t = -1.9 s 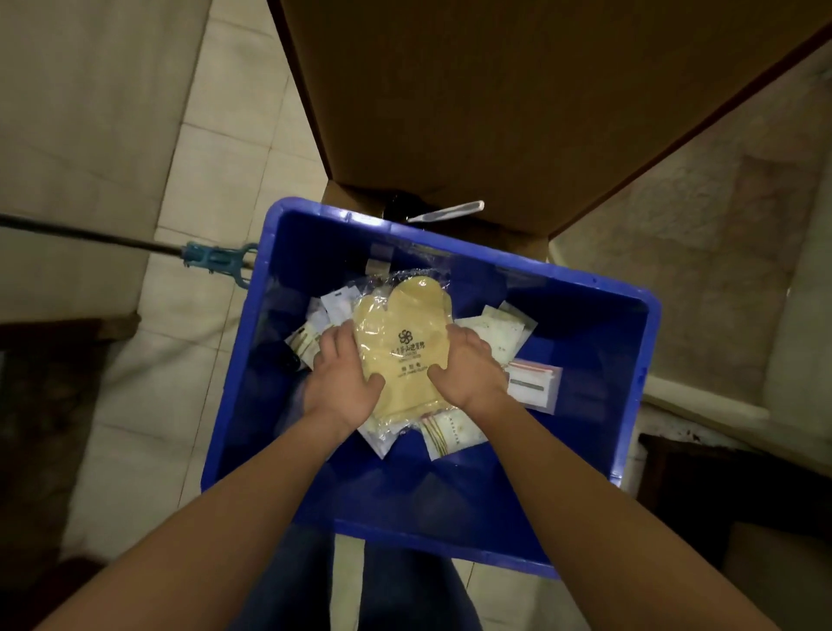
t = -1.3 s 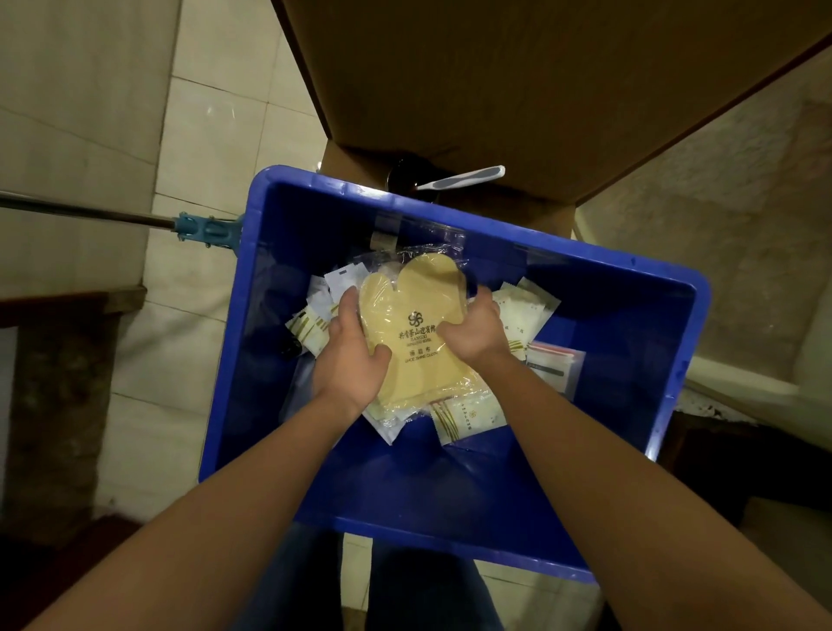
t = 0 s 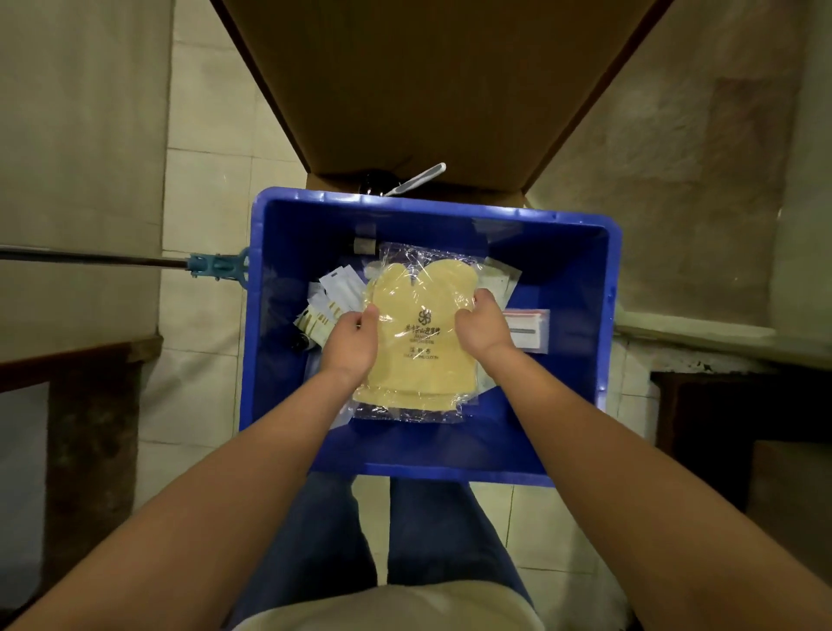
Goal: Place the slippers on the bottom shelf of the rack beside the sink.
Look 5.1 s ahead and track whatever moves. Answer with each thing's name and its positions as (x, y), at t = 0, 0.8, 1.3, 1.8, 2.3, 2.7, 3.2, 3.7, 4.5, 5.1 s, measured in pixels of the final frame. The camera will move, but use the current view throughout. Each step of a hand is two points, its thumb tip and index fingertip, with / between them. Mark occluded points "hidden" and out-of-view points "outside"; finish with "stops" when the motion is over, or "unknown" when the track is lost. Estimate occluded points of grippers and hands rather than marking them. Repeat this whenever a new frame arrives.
yellow slippers in clear plastic wrap: (419, 333) (442, 369) (540, 521) outside outside outside outside outside outside outside
left hand: (369, 303)/(376, 326) (362, 315)/(361, 333) (477, 483)/(448, 362) outside outside outside outside outside outside outside
right hand: (466, 315)/(466, 297) (503, 402)/(533, 351) (562, 619)/(780, 559) outside outside outside outside outside outside outside

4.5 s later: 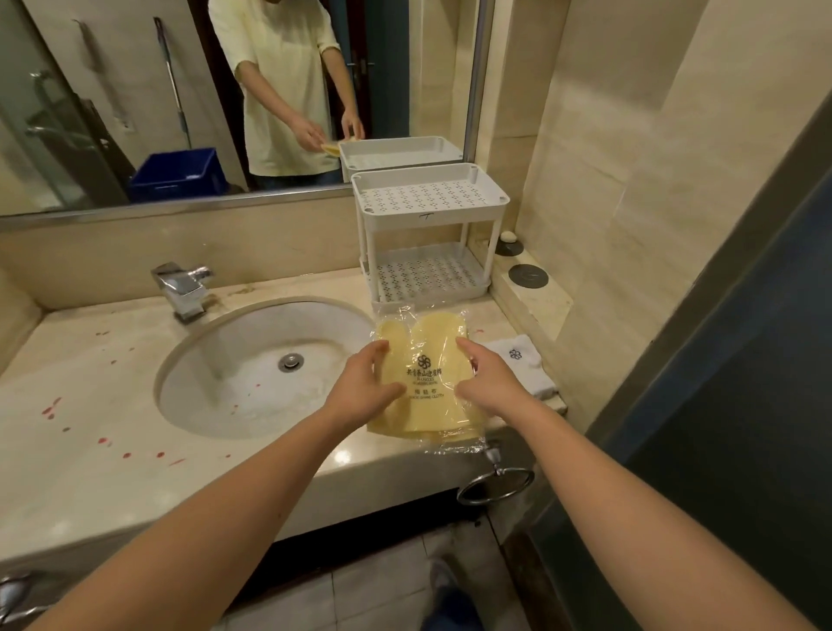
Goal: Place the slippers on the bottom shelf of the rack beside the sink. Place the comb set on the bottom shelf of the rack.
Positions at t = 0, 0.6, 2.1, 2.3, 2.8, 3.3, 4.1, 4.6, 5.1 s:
yellow slippers in clear plastic wrap: (424, 373) (428, 300) (400, 275) stops
left hand: (402, 388)/(385, 342) (406, 314)/(410, 291) (395, 292)/(371, 267) (394, 291)/(378, 265) (392, 295)/(379, 270) (404, 287)/(397, 267) (362, 319)/(345, 300) (283, 380)/(255, 361) (168, 532)/(123, 515)
right hand: (465, 392)/(456, 336) (458, 304)/(450, 274) (419, 283)/(412, 263) (415, 287)/(407, 265) (413, 288)/(405, 265) (421, 284)/(415, 264) (391, 320)/(377, 297) (317, 368)/(293, 346) (222, 480)/(178, 461)

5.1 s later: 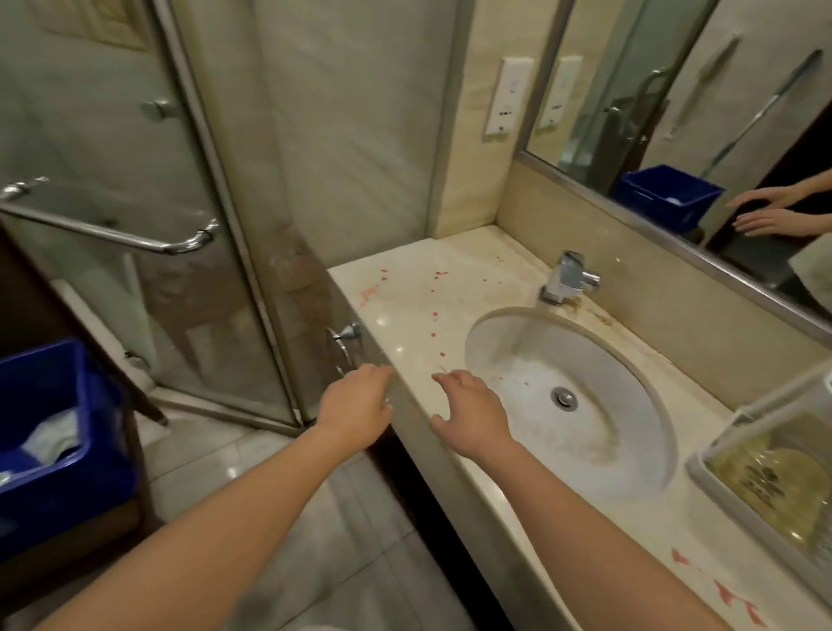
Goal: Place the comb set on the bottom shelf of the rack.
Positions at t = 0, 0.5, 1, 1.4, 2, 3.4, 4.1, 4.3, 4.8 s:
cream comb set packet with gold stripes: hidden (51, 441) (51, 441) (51, 441) (51, 441) (51, 441) (48, 442) (40, 444) outside
cream comb set packet with gold stripes: hidden (70, 426) (70, 426) (70, 426) (70, 426) (70, 426) (67, 424) (63, 428) (21, 409)
left hand: (390, 399)/(391, 363) (183, 437)/(185, 392) outside outside outside (5, 453)/(8, 438) (50, 447)/(33, 437) (44, 442)/(29, 441) (3, 430)/outside
right hand: (434, 414)/(435, 372) (248, 438)/(242, 391) (50, 492)/(35, 438) outside outside (43, 426)/(58, 410) (65, 427)/(75, 425) (59, 428)/(73, 429) (22, 408)/(29, 403)

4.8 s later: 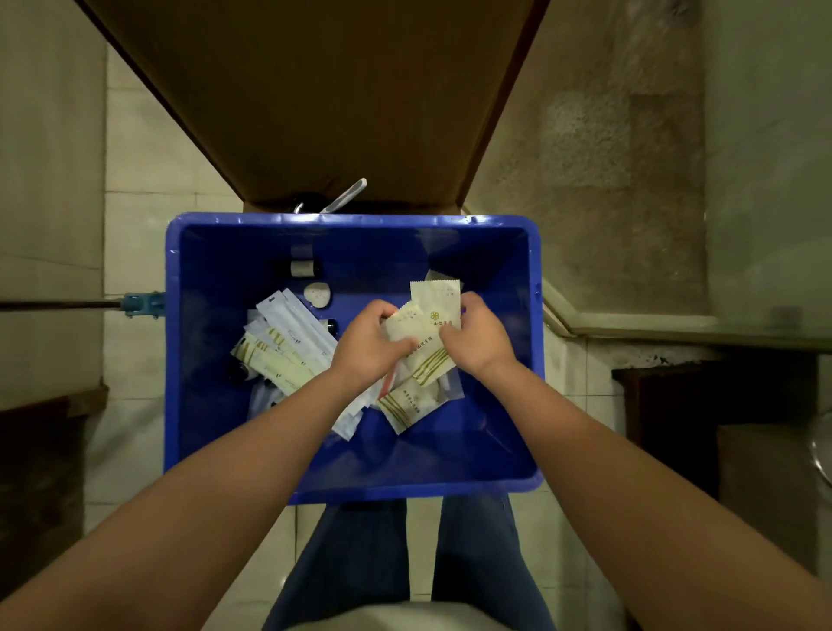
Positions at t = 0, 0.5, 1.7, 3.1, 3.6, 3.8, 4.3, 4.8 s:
cream comb set packet with gold stripes: (411, 338) (496, 350) outside outside outside outside outside outside
cream comb set packet with gold stripes: (438, 316) (555, 334) outside outside outside outside outside outside
left hand: (417, 341)/(403, 324) (497, 349)/(475, 282) outside outside outside outside outside outside
right hand: (446, 324)/(447, 309) (558, 363)/(558, 333) outside outside outside outside outside outside

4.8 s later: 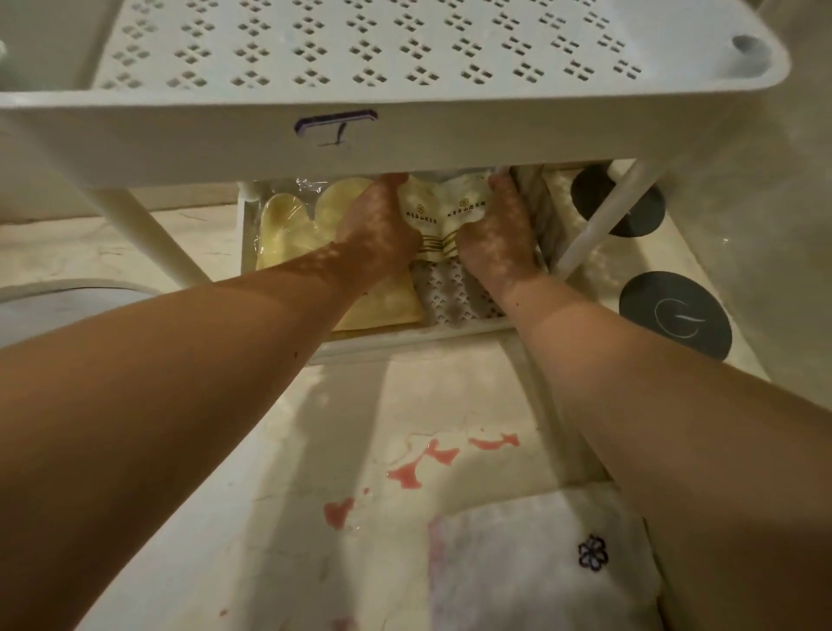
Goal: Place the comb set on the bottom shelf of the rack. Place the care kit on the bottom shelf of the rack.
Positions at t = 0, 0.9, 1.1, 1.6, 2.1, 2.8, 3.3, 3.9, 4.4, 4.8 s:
left hand: (409, 236)/(399, 174) (440, 231)/(412, 185) (428, 248)/(407, 191) (402, 370)/(364, 282) (113, 566)/(53, 473) unknown
right hand: (476, 220)/(497, 170) (468, 233)/(471, 188) (457, 242)/(466, 194) (426, 372)/(419, 294) (210, 511)/(183, 406) outside unknown

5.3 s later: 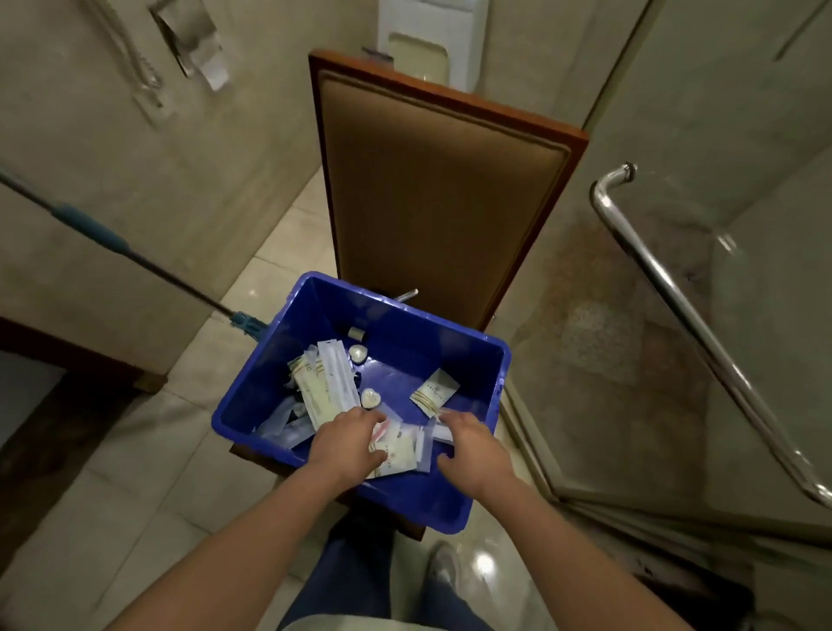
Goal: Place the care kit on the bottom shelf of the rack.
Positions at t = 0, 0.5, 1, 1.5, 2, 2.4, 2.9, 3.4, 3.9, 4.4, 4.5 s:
cream care kit packet with gold stripes: (397, 449) (397, 449) (397, 449) (407, 433) (406, 379) (402, 375) (391, 371) (419, 378) (508, 446) outside outside
cream care kit packet with gold stripes: (434, 392) (434, 392) (434, 392) (434, 392) (435, 389) (432, 390) (420, 388) (453, 400) (548, 501) outside outside
left hand: (387, 449)/(384, 411) (376, 439)/(381, 414) (391, 453)/(392, 427) (402, 436)/(396, 428) (406, 377)/(395, 378) (404, 372)/(395, 373) (386, 375)/(384, 370) (410, 385)/(416, 349) (494, 447)/(514, 448) outside outside
right hand: (442, 452)/(439, 414) (411, 443)/(419, 420) (411, 454)/(421, 435) (416, 439)/(423, 426) (429, 397)/(442, 391) (423, 391)/(447, 387) (426, 402)/(423, 384) (450, 420)/(456, 392) (527, 523)/(549, 507) outside outside

